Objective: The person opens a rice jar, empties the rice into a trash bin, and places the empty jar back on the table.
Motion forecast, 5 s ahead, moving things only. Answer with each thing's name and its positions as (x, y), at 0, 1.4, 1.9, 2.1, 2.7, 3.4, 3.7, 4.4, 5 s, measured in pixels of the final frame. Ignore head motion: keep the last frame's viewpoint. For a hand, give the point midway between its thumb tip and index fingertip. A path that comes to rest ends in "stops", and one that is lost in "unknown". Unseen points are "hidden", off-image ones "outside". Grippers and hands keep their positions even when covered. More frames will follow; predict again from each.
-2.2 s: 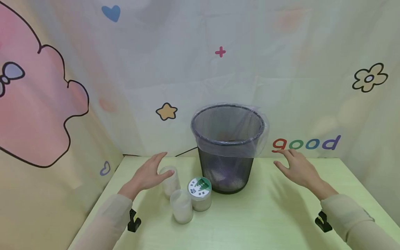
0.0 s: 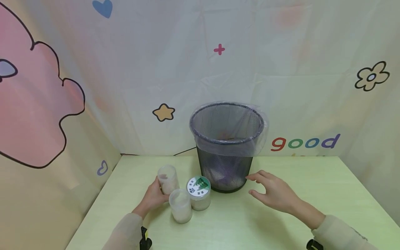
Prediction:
clear plastic rice jar: (168, 181) (164, 179) (161, 174) (162, 173) (173, 173) (196, 182) (204, 186) (215, 188) (218, 186)
clear plastic jar lid: (167, 172) (163, 170) (162, 165) (164, 164) (178, 164) (206, 176) (215, 180) (227, 182) (232, 180)
left hand: (174, 182) (167, 181) (164, 177) (164, 176) (172, 176) (192, 184) (199, 188) (208, 188) (212, 186)
right hand: (246, 182) (244, 185) (242, 186) (242, 187) (240, 187) (236, 184) (236, 180) (232, 175) (228, 173)

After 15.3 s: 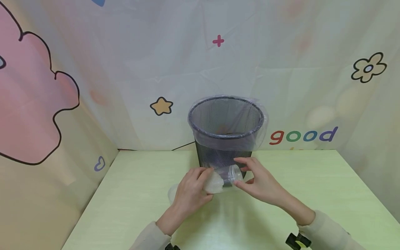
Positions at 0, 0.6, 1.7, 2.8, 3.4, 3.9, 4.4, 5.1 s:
clear plastic rice jar: (221, 178) hidden (222, 179) (220, 178) (217, 177) (214, 176) (210, 175) (204, 175)
clear plastic jar lid: (236, 174) (236, 176) (237, 174) (236, 174) (245, 175) (250, 181) (252, 184) (259, 184)
right hand: (234, 168) (233, 173) (233, 170) (233, 172) (239, 173) (244, 177) (245, 180) (252, 178)

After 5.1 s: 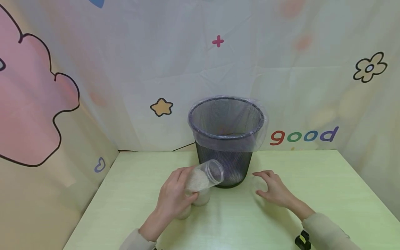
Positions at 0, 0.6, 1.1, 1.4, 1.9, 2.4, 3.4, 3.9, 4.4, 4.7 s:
clear plastic rice jar: (204, 176) (200, 174) (197, 174) (194, 174) (190, 171) (182, 169) (172, 157) (170, 144) (170, 136) (174, 129)
clear plastic jar lid: (259, 185) (263, 183) (265, 184) (265, 184) (266, 185) stops
left hand: (197, 177) (192, 175) (191, 175) (189, 175) (184, 172) (177, 169) (169, 159) (166, 149) (167, 139) (168, 134)
right hand: (252, 179) (257, 177) (258, 179) (258, 180) (258, 180) (263, 170) (275, 146) (272, 129) (268, 119) (263, 116)

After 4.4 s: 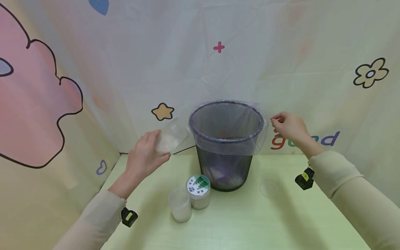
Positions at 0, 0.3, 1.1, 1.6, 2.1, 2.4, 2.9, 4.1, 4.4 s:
clear plastic rice jar: (171, 138) (174, 131) (182, 118) (188, 115) (191, 112) (194, 112) (197, 111) (200, 113) (201, 114)
left hand: (168, 142) (169, 136) (176, 123) (181, 119) (183, 116) (185, 115) (188, 111) (190, 106) (190, 106)
right hand: (268, 121) (263, 119) (258, 120) stops

